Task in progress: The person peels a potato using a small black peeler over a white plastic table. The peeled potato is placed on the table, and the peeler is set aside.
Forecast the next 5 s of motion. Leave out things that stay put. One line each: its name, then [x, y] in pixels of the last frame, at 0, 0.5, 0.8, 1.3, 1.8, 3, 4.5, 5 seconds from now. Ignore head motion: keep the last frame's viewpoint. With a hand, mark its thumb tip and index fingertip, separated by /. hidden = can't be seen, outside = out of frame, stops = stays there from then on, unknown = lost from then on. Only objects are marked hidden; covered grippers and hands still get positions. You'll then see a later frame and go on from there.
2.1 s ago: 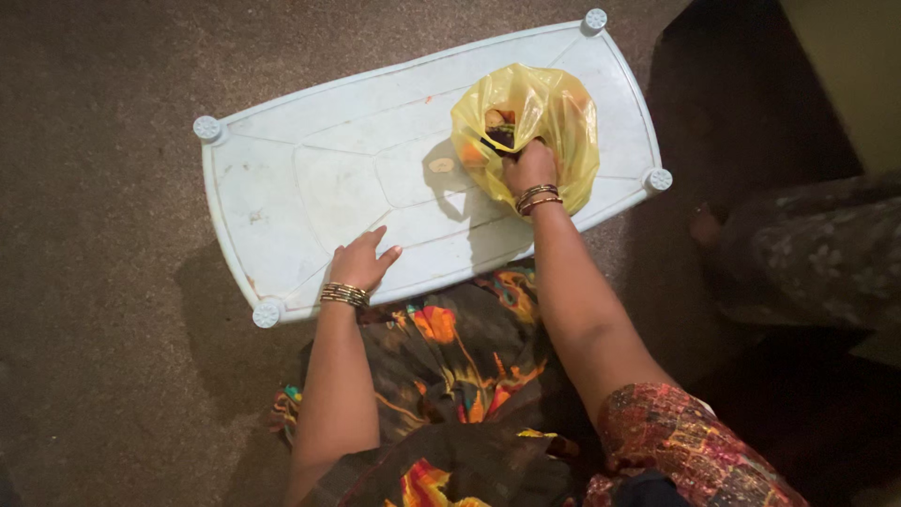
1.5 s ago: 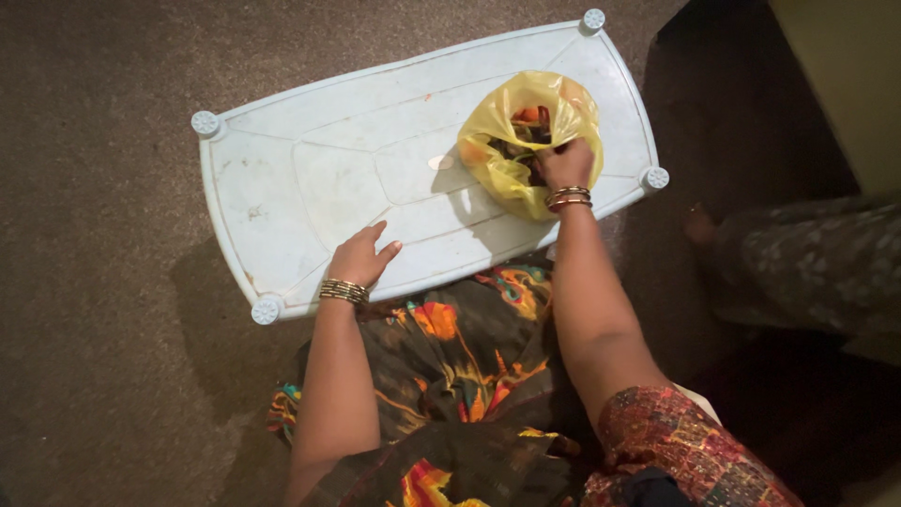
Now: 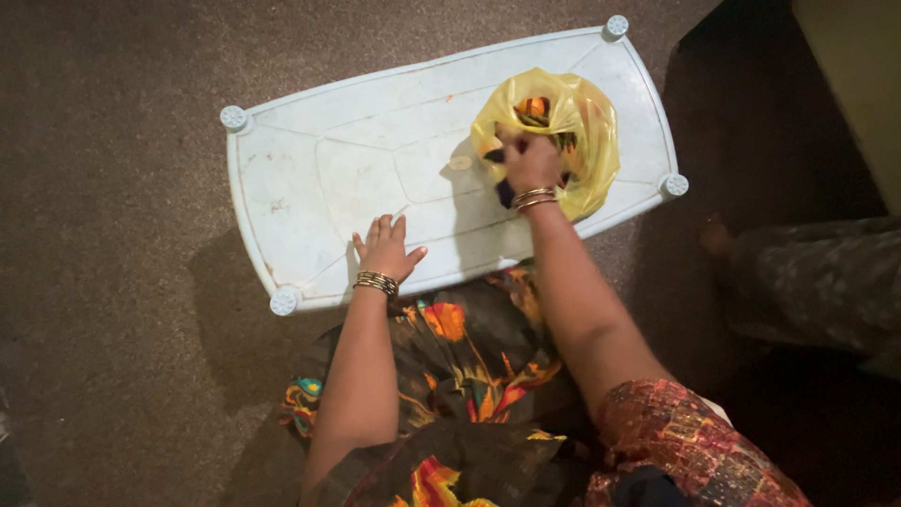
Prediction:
small black cloth: [504, 180] [520, 181] [491, 197] [431, 231] [421, 217] [412, 235] [425, 219] [419, 222]
small brown potato: hidden hidden [493, 157] [376, 221] [401, 249] [389, 243] [399, 248] [388, 240]
left hand: [424, 251]/[401, 217] [425, 249]/[402, 217] [427, 219]/[415, 203] [359, 204]/[376, 200] [404, 219]/[409, 227] [389, 222]/[400, 206] [405, 224]/[404, 220] [390, 219]/[390, 210]
right hand: [506, 137]/[518, 138] [532, 146]/[552, 147] [490, 171]/[504, 149] [431, 201]/[430, 180] [440, 214]/[422, 171] [426, 223]/[420, 229] [438, 208]/[432, 182] [427, 214]/[424, 207]

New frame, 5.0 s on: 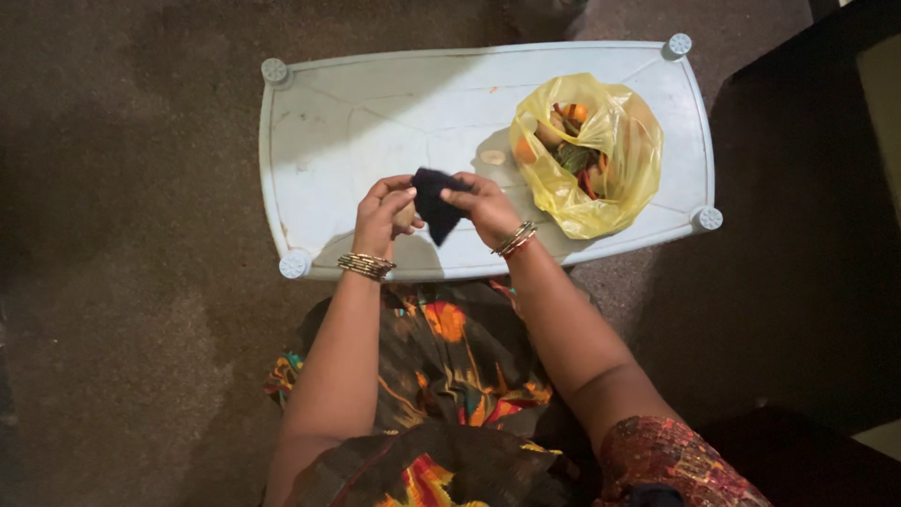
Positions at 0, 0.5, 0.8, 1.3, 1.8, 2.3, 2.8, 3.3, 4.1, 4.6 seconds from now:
small brown potato: [404, 214] [406, 210] [404, 207] [408, 201] [415, 199] stops
right hand: [447, 195]/[445, 186] [428, 200]/[424, 185] [429, 202]/[425, 188] [432, 195]/[429, 184] [435, 189]/[435, 179] stops

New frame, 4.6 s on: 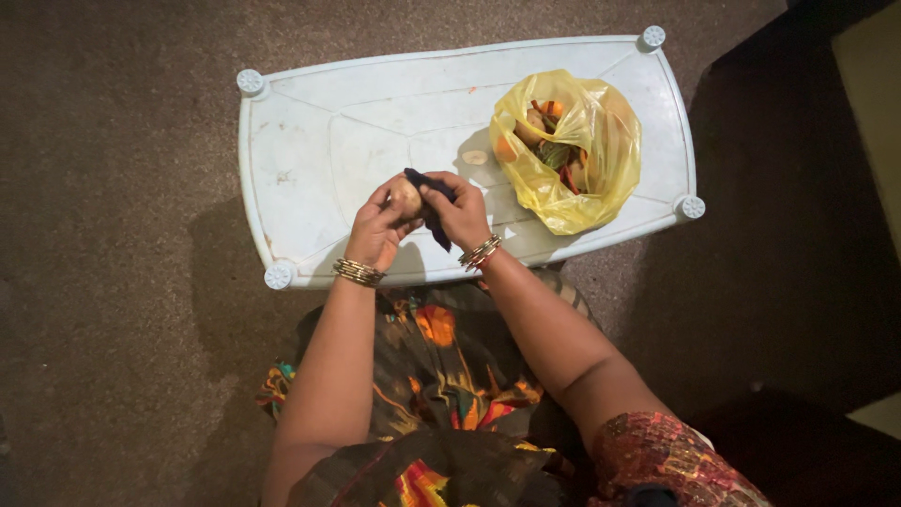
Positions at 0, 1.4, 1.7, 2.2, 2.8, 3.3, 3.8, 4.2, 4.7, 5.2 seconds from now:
small black cloth: [431, 199] [439, 187] [441, 196] [439, 202] [430, 203] [421, 195] [444, 175] [424, 188] [417, 189] [427, 187]
small brown potato: [405, 197] [390, 186] [399, 192] [397, 192] [381, 186] [399, 195] [393, 188] [386, 182] [380, 180] [392, 181]
left hand: [400, 195]/[405, 177] [366, 180]/[386, 173] [376, 186]/[402, 172] [373, 183]/[400, 171] [365, 179]/[381, 167] [388, 186]/[399, 178] [371, 183]/[392, 178] [360, 182]/[386, 172] [356, 182]/[380, 165] [368, 187]/[389, 168]
right hand: [426, 190]/[423, 181] [449, 169]/[441, 162] [445, 171]/[431, 169] [438, 180]/[431, 159] [434, 197]/[433, 198] [425, 198]/[420, 185] [460, 167]/[457, 161] [440, 181]/[440, 174] [423, 205]/[425, 168] [413, 206]/[417, 192]

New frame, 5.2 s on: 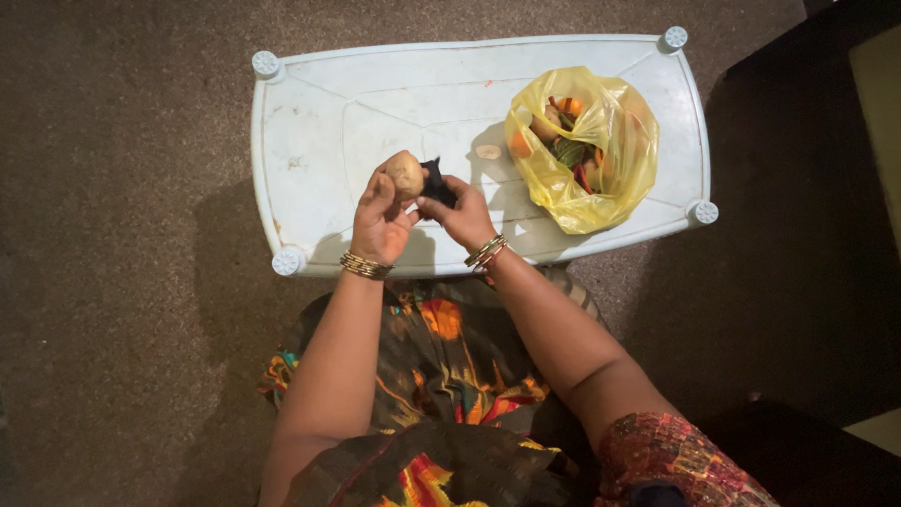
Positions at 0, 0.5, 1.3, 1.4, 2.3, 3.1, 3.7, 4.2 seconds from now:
small black cloth: [436, 183] [438, 177] [428, 172] [419, 171] [467, 198] [472, 204] [482, 195] [499, 186]
small brown potato: [404, 175] [414, 183] [415, 188] [410, 187] [462, 193] [465, 196] [477, 187] [490, 178]
white plastic table: [479, 155] [479, 155] [479, 155] [479, 155] [483, 163] [480, 155] [467, 154] [492, 142]
left hand: [380, 178]/[401, 161] [407, 182]/[407, 168] [406, 178]/[411, 170] [402, 181]/[405, 172] [298, 196]/[261, 196] [296, 216]/[283, 218] [278, 229]/[272, 232] [270, 224]/[265, 224]
right hand: [421, 201]/[426, 187] [440, 184]/[438, 166] [439, 185]/[433, 166] [438, 190]/[429, 170] [478, 186]/[468, 183] [479, 186]/[469, 185] [490, 177]/[481, 176] [500, 166]/[492, 171]

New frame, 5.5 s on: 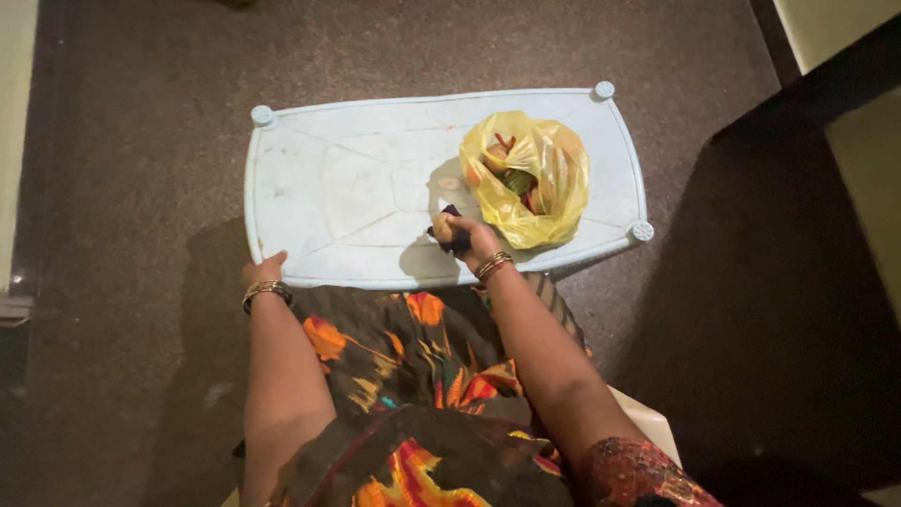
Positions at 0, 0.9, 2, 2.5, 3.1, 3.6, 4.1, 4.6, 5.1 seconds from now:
small black cloth: [453, 234] [447, 246] [431, 242] [428, 276] [440, 232] [445, 180] [413, 205] [420, 210] [432, 216]
small brown potato: [443, 227] [441, 239] [424, 249] [420, 288] [434, 242] [440, 169] [405, 204] [407, 218] [414, 216]
white plastic table: [442, 190] [399, 139] stops
left hand: [285, 255]/[267, 261] [258, 337]/[227, 326] [228, 484]/[226, 488] unknown
right hand: [453, 218]/[447, 218] [451, 229]/[441, 230] [435, 248]/[430, 236] [428, 287]/[428, 265] [444, 242]/[441, 230] [451, 160]/[448, 160] [411, 196]/[407, 199] [421, 206]/[419, 203] [436, 216]/[433, 206]

